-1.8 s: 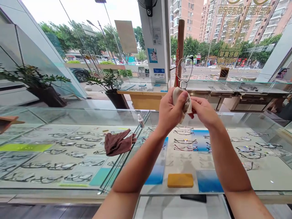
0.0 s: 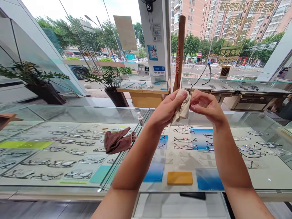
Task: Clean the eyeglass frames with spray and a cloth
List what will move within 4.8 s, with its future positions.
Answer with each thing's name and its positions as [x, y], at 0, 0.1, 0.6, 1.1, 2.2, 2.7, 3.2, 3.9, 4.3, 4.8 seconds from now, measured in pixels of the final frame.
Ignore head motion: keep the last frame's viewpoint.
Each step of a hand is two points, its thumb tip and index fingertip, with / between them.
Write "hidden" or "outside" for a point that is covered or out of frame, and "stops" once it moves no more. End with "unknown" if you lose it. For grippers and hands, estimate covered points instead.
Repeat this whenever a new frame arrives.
black half-rim eyeglasses: [192, 91] [192, 91] [193, 92] [198, 92] [199, 92] [199, 92] [193, 91] [194, 94] [187, 98] [187, 98]
beige cleaning cloth: [183, 105] [183, 105] [186, 105] [192, 105] [194, 105] [193, 105] [187, 104] [186, 103] [178, 101] [179, 100]
left hand: [188, 91]/[188, 101] [188, 91]/[187, 102] [195, 94]/[192, 99] [201, 97]/[197, 101] [202, 98]/[196, 103] [202, 99]/[199, 98] [197, 94]/[190, 102] [179, 84]/[186, 99] [172, 81]/[179, 97] [184, 93]/[183, 95]
right hand: [189, 107]/[191, 106] [189, 107]/[193, 107] [191, 107]/[192, 105] [191, 98]/[184, 96] [192, 99]/[186, 100] [193, 97]/[189, 99] [194, 90]/[195, 95] [196, 87]/[195, 94] [186, 99]/[188, 104] [187, 98]/[188, 105]

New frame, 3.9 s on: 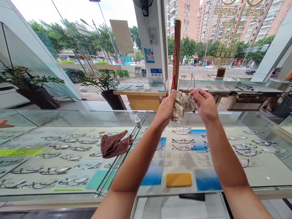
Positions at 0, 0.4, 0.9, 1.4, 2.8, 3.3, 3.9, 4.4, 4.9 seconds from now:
black half-rim eyeglasses: [190, 95] [183, 100] [183, 99] [181, 102] [183, 104] [183, 104] [180, 104] stops
beige cleaning cloth: [182, 105] [175, 103] [175, 101] [174, 101] [183, 106] [182, 106] [180, 105] [178, 104] [177, 104]
left hand: [175, 86]/[183, 100] [168, 83]/[176, 99] [180, 95]/[179, 97] [184, 94]/[178, 98] [188, 94]/[184, 103] [187, 93]/[183, 102] [187, 93]/[179, 99] [185, 91]/[179, 97] [179, 87]/[176, 97]
right hand: [191, 89]/[191, 95] [182, 100]/[184, 105] [183, 99]/[185, 106] [180, 102]/[178, 106] [185, 93]/[189, 107] [185, 93]/[187, 107] [179, 96]/[181, 104] [178, 96]/[175, 101] [178, 96]/[173, 101]

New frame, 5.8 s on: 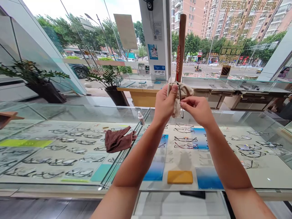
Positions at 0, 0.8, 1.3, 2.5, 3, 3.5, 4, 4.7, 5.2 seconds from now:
black half-rim eyeglasses: [180, 99] [189, 95] [195, 92] [194, 92] [203, 88] [187, 95] [200, 100] [197, 106] [194, 86]
beige cleaning cloth: [180, 97] [178, 99] [183, 107] [189, 106] [180, 103] [171, 97] [160, 93] [169, 108] [150, 94]
left hand: [180, 83]/[180, 92] [169, 77]/[178, 91] [181, 86]/[183, 102] [198, 96]/[191, 102] [174, 83]/[180, 93] [164, 86]/[173, 82] [179, 94]/[170, 83] [194, 114]/[184, 96] [180, 91]/[165, 72]
right hand: [179, 103]/[179, 106] [187, 96]/[187, 98] [198, 90]/[196, 93] [194, 88]/[193, 92] [196, 87]/[197, 92] [179, 109]/[177, 111] [202, 101]/[205, 106] [205, 107]/[206, 117] [212, 104]/[223, 77]

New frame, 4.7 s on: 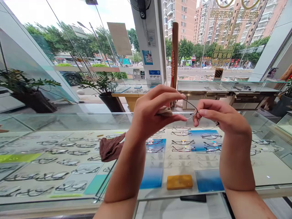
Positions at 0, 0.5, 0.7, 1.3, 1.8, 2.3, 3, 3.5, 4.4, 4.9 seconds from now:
black half-rim eyeglasses: [191, 109] [186, 91] [187, 91] [186, 88] [187, 86] [179, 86] [182, 83] [180, 85] [175, 88] [179, 86]
beige cleaning cloth: [164, 112] [144, 100] [146, 100] [151, 100] [156, 101] [153, 102] [158, 103] [159, 103] [159, 101] [161, 102]
left hand: [188, 117]/[178, 100] [173, 96]/[158, 79] [173, 95]/[160, 80] [170, 91]/[158, 79] [173, 89]/[161, 80] [171, 92]/[154, 78] [172, 92]/[156, 76] [171, 92]/[155, 75] [172, 92]/[151, 81] [170, 90]/[159, 80]
right hand: [198, 110]/[200, 119] [203, 107]/[212, 81] [205, 105]/[216, 82] [199, 97]/[211, 78] [201, 94]/[210, 76] [197, 92]/[200, 79] [197, 94]/[209, 73] [192, 97]/[204, 75] [199, 89]/[194, 83] [197, 93]/[198, 77]

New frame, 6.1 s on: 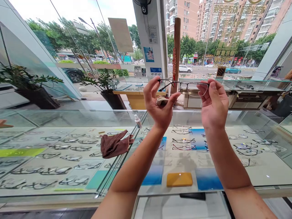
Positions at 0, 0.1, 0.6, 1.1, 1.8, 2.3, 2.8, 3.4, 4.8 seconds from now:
black half-rim eyeglasses: [183, 87] [183, 87] [181, 87] [190, 100] [189, 103] [210, 130] [220, 138] [259, 133] hidden
beige cleaning cloth: [162, 102] [162, 102] [164, 104] [166, 104] [169, 105] [189, 130] [194, 143] [178, 128] [175, 121]
left hand: [179, 96]/[156, 77] [179, 96]/[157, 77] [176, 93]/[155, 77] [184, 106]/[171, 76] [190, 113]/[180, 83] [202, 120]/[206, 108] [213, 120]/[215, 123] [189, 108]/[196, 110] [190, 111]/[182, 108]
right hand: [211, 83]/[205, 79] [211, 82]/[206, 79] [207, 84]/[201, 82] [206, 84]/[197, 93] [195, 103]/[198, 105] [215, 136]/[207, 121] [225, 138]/[218, 131] [269, 134]/[267, 136] [252, 132]/[252, 132]

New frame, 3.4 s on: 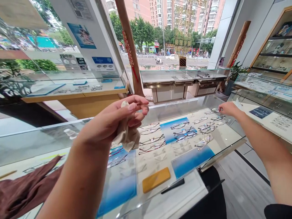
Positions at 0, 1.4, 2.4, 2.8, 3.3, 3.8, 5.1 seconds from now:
beige cleaning cloth: [126, 133] [116, 126] [76, 116] [101, 118] [103, 112] [105, 104] [121, 105]
thin metal-rim eyeglasses: hidden [213, 116] [124, 98] [125, 101] [127, 101] [129, 93] [138, 90]
left hand: [136, 105]/[149, 105] [136, 108]/[127, 106] [96, 86]/[98, 92] [127, 99]/[124, 103] [130, 94]/[121, 100] [129, 94]/[124, 98] [135, 97]/[136, 92]
right hand: [221, 111]/[220, 112] [211, 112]/[211, 112] [129, 97]/[123, 99] [131, 99]/[123, 99] [127, 94]/[124, 97] [125, 94]/[131, 97] [137, 88]/[142, 92]

